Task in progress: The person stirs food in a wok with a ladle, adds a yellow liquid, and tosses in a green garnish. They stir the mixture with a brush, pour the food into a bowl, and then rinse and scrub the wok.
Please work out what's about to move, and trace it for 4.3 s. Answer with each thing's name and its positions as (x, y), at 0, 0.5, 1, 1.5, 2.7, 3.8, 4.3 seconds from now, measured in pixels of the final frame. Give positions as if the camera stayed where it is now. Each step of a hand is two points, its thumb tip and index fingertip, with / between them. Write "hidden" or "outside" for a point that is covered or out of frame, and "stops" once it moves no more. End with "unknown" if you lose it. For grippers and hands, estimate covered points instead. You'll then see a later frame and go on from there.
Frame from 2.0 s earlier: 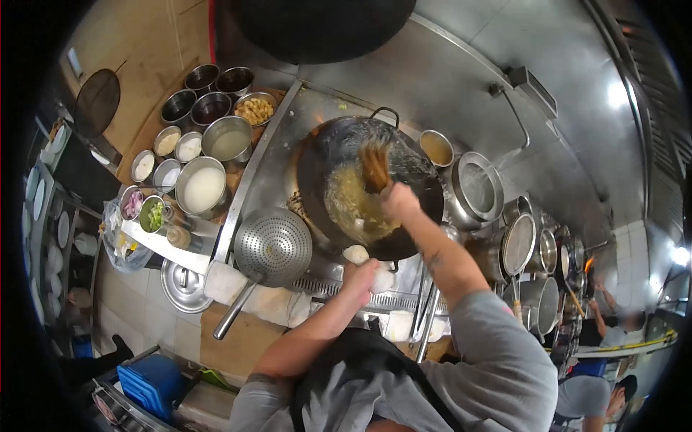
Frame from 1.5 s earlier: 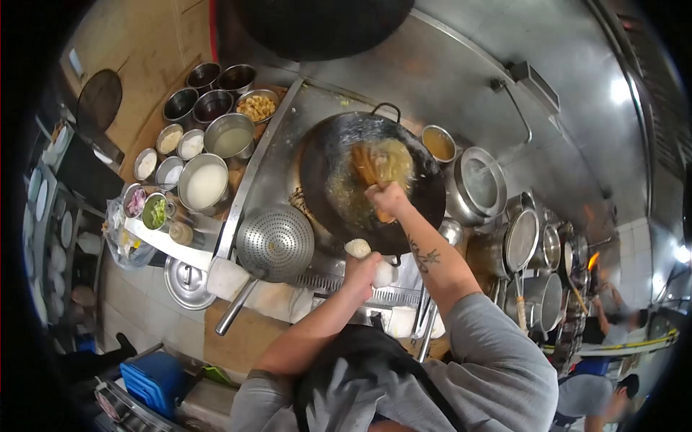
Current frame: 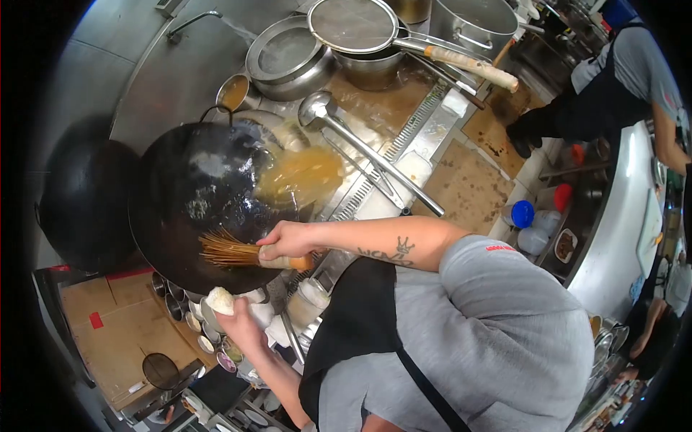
black wok: (212, 207) (237, 226) (225, 203) (212, 211) (249, 198) (230, 192) (230, 192)
bamboo wok brush: (254, 253) (304, 133) (345, 176) stops
long steel ladle: (363, 148) (363, 148) (355, 145) (314, 74) (281, 202) (302, 61) (272, 63)
white cloth: (240, 307) (263, 312) (263, 264) (275, 298) (269, 251) (330, 265) (325, 272)
left hand: (240, 299)/(227, 290) (252, 302)/(257, 297) (252, 258)/(256, 250) (260, 307)/(264, 289) (270, 254)/(265, 240) (336, 276)/(303, 269) (327, 289)/(299, 288)
right hand: (263, 264)/(258, 252) (324, 170)/(324, 156) (413, 190)/(412, 180) (350, 128)/(352, 124) (304, 255)/(315, 260) (290, 72)/(294, 70) (269, 60)/(265, 71)

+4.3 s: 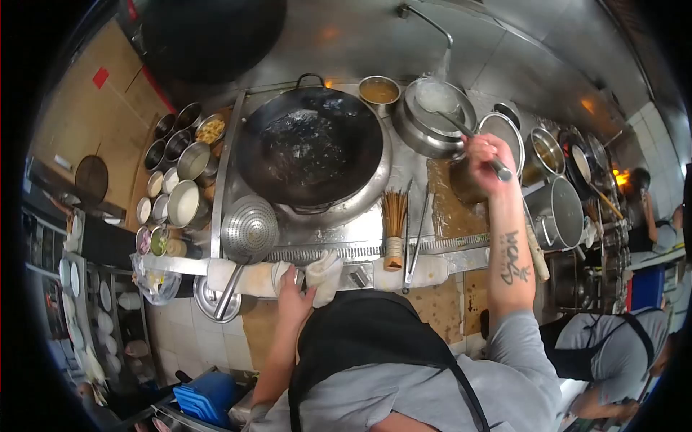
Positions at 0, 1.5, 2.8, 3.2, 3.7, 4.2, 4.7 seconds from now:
long steel ladle: (460, 126) (437, 241) hidden hidden hidden hidden hidden
left hand: (314, 289)/(293, 267) (306, 288)/(309, 280) (245, 412)/(249, 413) (180, 400)/(182, 399) (133, 418)/(138, 429) (139, 418)/(141, 422) (133, 420)/(137, 424)
right hand: (480, 135)/(470, 135) (398, 308)/(400, 304) (250, 334)/(253, 323) (184, 332)/(187, 323) (136, 378)/(137, 377) (140, 389)/(143, 388) (149, 405)/(154, 405)

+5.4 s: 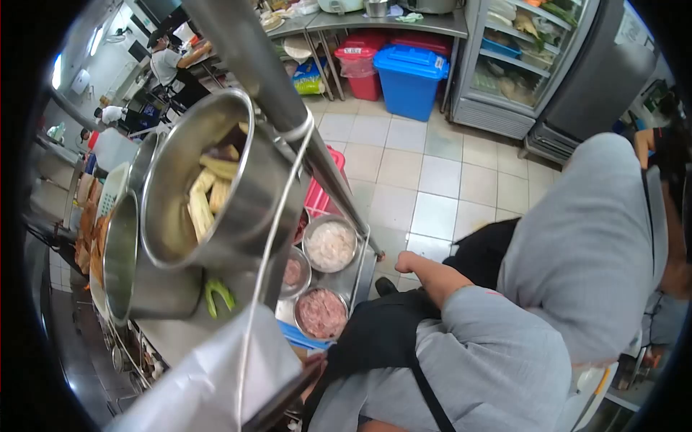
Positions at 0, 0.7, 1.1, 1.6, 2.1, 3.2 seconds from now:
left hand: (326, 359)/(318, 355) (338, 288)/(329, 287) (386, 285)/(378, 290) (362, 166)/(350, 160) (305, 95)/(301, 99) (209, 122)/(210, 126)
right hand: (401, 268)/(405, 267) (431, 222)/(434, 225) (428, 171)/(428, 174) (414, 110)/(418, 112) (382, 73)/(387, 75) (258, 68)/(258, 67)

